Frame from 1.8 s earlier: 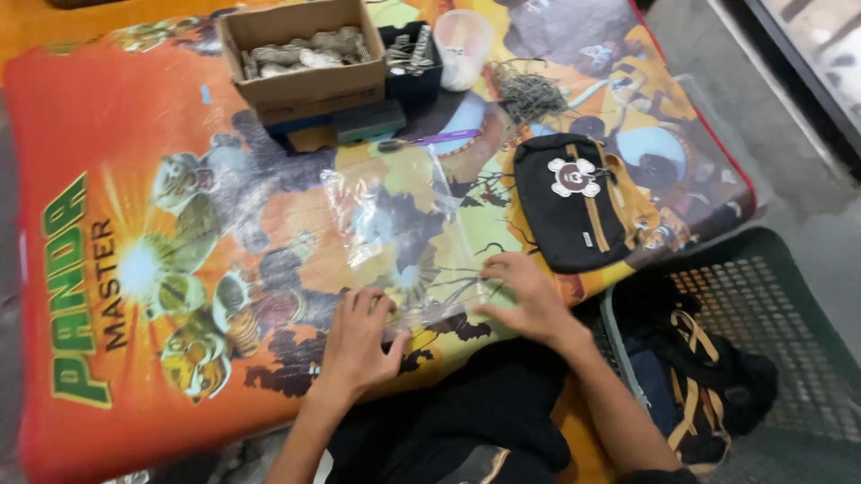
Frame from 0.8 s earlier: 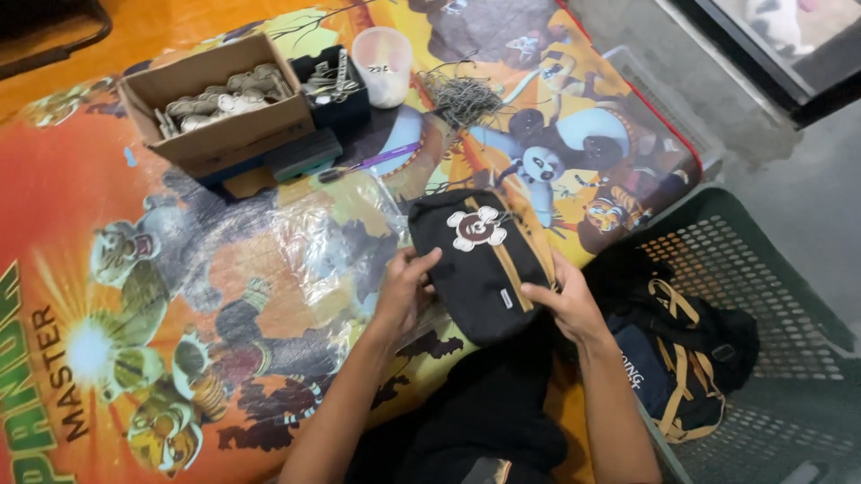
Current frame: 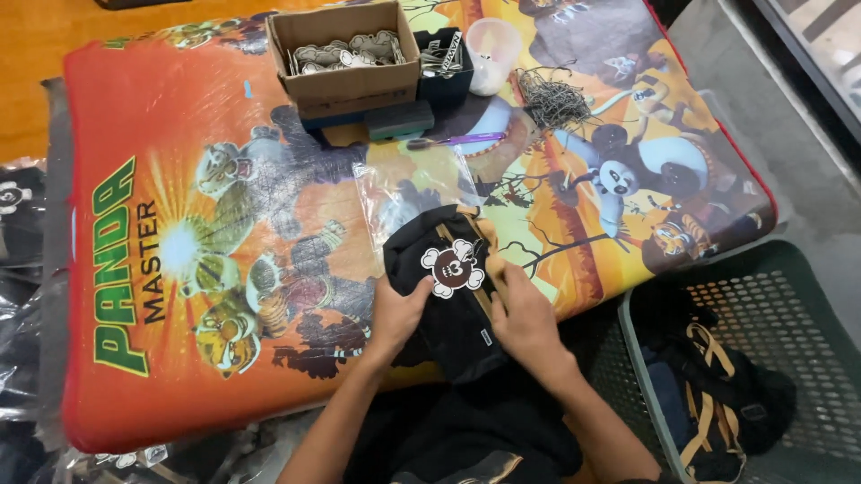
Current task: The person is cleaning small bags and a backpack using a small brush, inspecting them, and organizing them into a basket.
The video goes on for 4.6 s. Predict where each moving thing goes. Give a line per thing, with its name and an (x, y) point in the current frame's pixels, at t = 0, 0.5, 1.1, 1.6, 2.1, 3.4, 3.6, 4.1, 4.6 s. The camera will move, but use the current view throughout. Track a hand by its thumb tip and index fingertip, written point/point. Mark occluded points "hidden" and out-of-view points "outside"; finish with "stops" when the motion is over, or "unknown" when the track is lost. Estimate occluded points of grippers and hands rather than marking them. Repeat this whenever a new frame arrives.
black pouch with tan zipper and bear tag: (448, 292) (446, 268) (486, 317) (473, 339) (474, 300) (435, 280) (416, 258) (424, 249) (427, 237)
clear plastic zip bag: (410, 191) (410, 191) (415, 221) (418, 222) (416, 226) (409, 237) (412, 240) (421, 241) (428, 243)
left hand: (434, 275)/(424, 270) (448, 295)/(431, 261) (420, 319)/(421, 308) (420, 285)/(415, 292) (447, 282)/(443, 292) (452, 371)/(419, 300) (426, 339)/(416, 300) (416, 333)/(404, 312) (409, 331)/(408, 312)
right hand: (495, 299)/(499, 268) (451, 333)/(492, 257) (521, 361)/(516, 302) (523, 380)/(507, 322) (488, 336)/(506, 296) (492, 348)/(485, 258) (475, 311)/(475, 264) (479, 311)/(484, 278) (488, 293)/(499, 290)

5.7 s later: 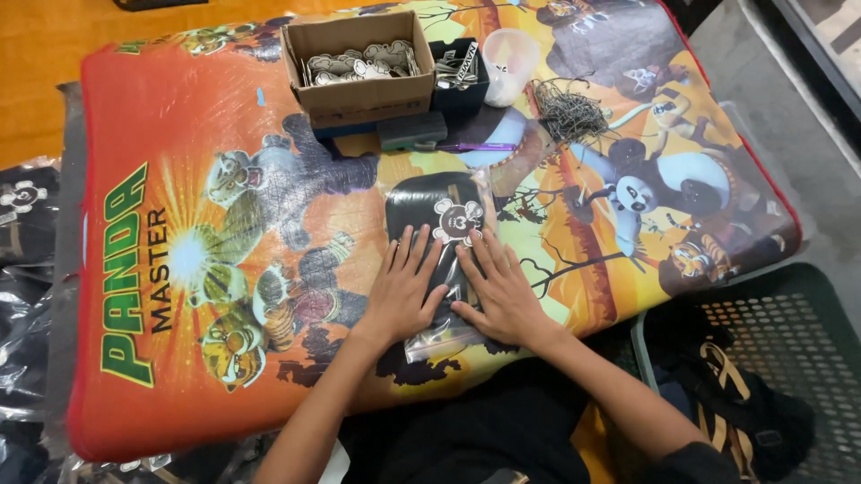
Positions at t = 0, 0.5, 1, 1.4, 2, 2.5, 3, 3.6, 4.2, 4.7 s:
black pouch with tan zipper and bear tag: (437, 245) (439, 244) (448, 244) (448, 241) (447, 244) (444, 249) (443, 246) (452, 249) (453, 245) (456, 242)
clear plastic zip bag: (441, 258) (441, 257) (454, 256) (452, 254) (450, 258) (449, 260) (448, 260) (456, 263) (457, 259) (459, 256)
NAWRI label sticker: hidden hidden (466, 60) (468, 123) (470, 232) (472, 342) (441, 266) (444, 272) (453, 280) (452, 278)
left hand: (445, 284)/(439, 239) (433, 249)/(442, 213) (434, 252)/(444, 213) (433, 246)/(443, 210) (444, 271)/(441, 260) (449, 322)/(448, 325) (448, 334)/(450, 332) (432, 350)/(427, 315) (439, 297)/(436, 284) (439, 292)/(436, 281)
right hand: (451, 303)/(458, 245) (450, 300)/(452, 246) (485, 82)/(490, 73) (471, 43)/(466, 35) (527, 282)/(525, 273) (489, 359)/(483, 347) (435, 313)/(442, 266) (528, 345)/(533, 338) (532, 320)/(531, 317) (518, 323)/(522, 318)

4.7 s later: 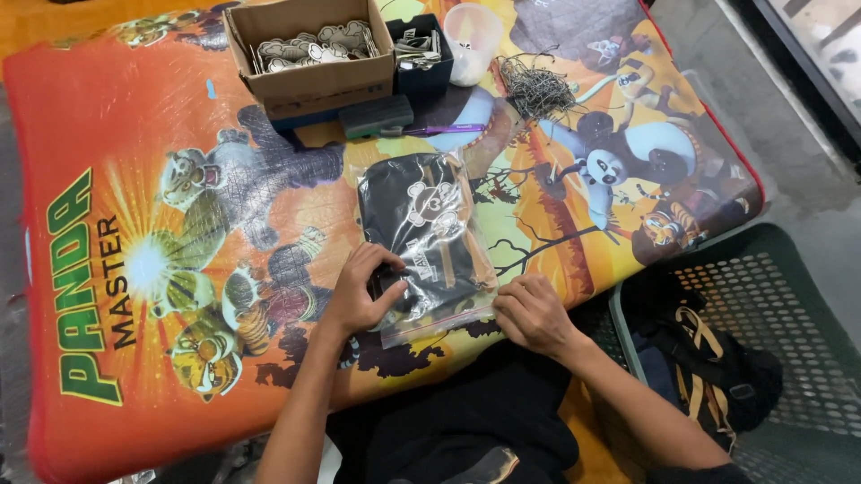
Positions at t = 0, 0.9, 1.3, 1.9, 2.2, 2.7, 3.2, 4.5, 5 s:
right hand: (490, 304)/(493, 300) (464, 315)/(468, 312) (454, 316)/(457, 312) (446, 321)/(448, 318) (443, 321)/(443, 316) (440, 320)/(441, 316) (427, 325)/(432, 320) (401, 330)/(407, 328) (397, 333)/(398, 330)

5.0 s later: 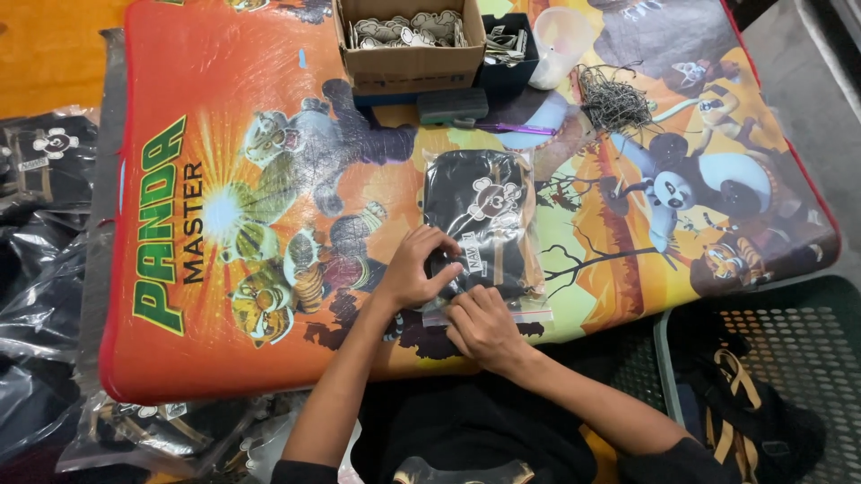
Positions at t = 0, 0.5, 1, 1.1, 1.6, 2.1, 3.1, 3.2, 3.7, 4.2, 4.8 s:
black pouch with tan zipper and bear tag: (479, 223) (477, 226) (484, 241) (505, 239) (514, 235) (502, 253) (506, 257) (505, 257) (499, 259) (499, 263) (505, 277)
clear plastic zip bag: (480, 235) (479, 237) (473, 248) (493, 246) (506, 241) (499, 260) (505, 263) (504, 263) (499, 265) (498, 271) (502, 281)
NAWRI label sticker: (472, 257) (472, 254) (465, 245) (481, 239) (524, 238) hidden hidden hidden hidden hidden hidden
left hand: (463, 266)/(459, 255) (496, 319)/(503, 291) (463, 294)/(469, 269) (494, 293)/(511, 259) (529, 301)/(542, 267) (486, 278)/(474, 257) (503, 266)/(500, 219) (502, 268)/(499, 220) (493, 269)/(496, 223) (491, 270)/(494, 223) (493, 309)/(495, 272)
right hand: (447, 315)/(448, 312) (499, 209)/(515, 191) (538, 203)/(555, 202) (559, 210)/(572, 209) (560, 253)/(563, 226) (526, 258)/(512, 252) (505, 291)/(513, 226) (497, 299)/(511, 229) (491, 297)/(502, 234) (494, 299)/(502, 233) (473, 245)/(478, 223)

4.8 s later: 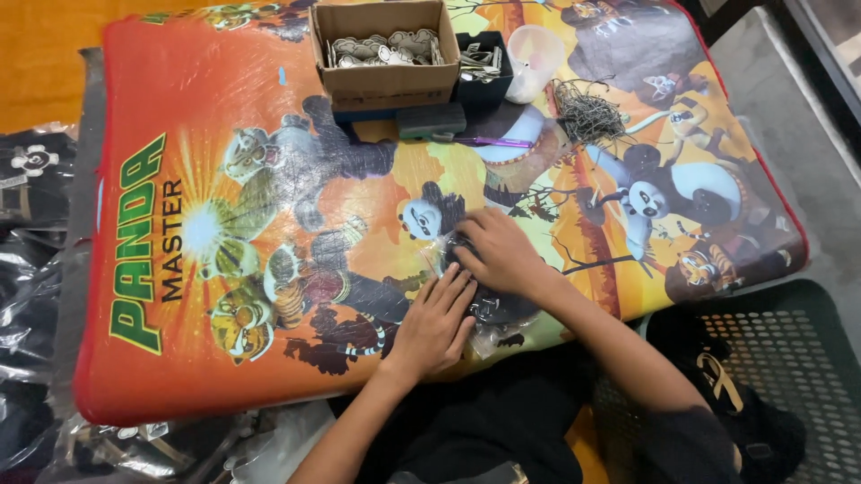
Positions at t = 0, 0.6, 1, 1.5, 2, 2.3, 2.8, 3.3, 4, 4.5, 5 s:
black pouch with tan zipper and bear tag: (487, 285) (493, 291) (495, 291) (495, 296) (496, 298) (480, 278) (513, 267) (282, 391) outside hidden hidden
clear plastic zip bag: (484, 289) (490, 295) (492, 295) (492, 300) (493, 303) (477, 286) (505, 270) (268, 411) outside hidden hidden
NAWRI label sticker: hidden hidden hidden hidden hidden hidden (471, 264) (233, 424) outside hidden hidden
left hand: (475, 316)/(477, 281) (474, 316)/(474, 280) (476, 316)/(476, 281) (477, 315)/(477, 281) (476, 316)/(478, 281) (439, 290)/(426, 267) (438, 287)/(406, 260) outside outside outside/(333, 471) (646, 360)/(644, 354)
right hand: (456, 254)/(461, 232) (424, 252)/(437, 250) (436, 256)/(441, 253) (437, 260)/(444, 253) (436, 269)/(436, 262) (453, 285)/(486, 210) (589, 266)/(580, 243) (353, 338)/(341, 317) outside (445, 345)/(423, 327) (673, 390)/(659, 390)

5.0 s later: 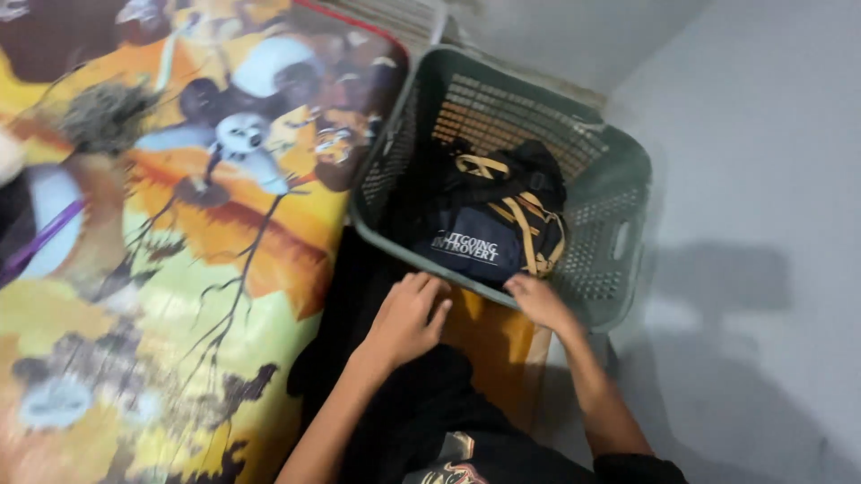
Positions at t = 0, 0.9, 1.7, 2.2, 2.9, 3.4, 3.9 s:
black sling bag with white label: (531, 164) (531, 164) (531, 164) (531, 164) (685, 214) outside (370, 151)
black bag with tan straps: (522, 215) (522, 215) (587, 252) (581, 263) (566, 249) stops
left hand: (447, 304)/(446, 296) (517, 296)/(505, 279) (520, 302)/(506, 283) (522, 298)/(511, 280) (522, 294)/(510, 276) (544, 274)/(554, 250) (323, 166)/(321, 176)
right hand: (512, 282)/(505, 286) (536, 298)/(542, 299) (550, 288)/(569, 282) (592, 268)/(612, 241) (669, 258)/(662, 263) (770, 217)/(759, 219) (355, 118)/(347, 74)

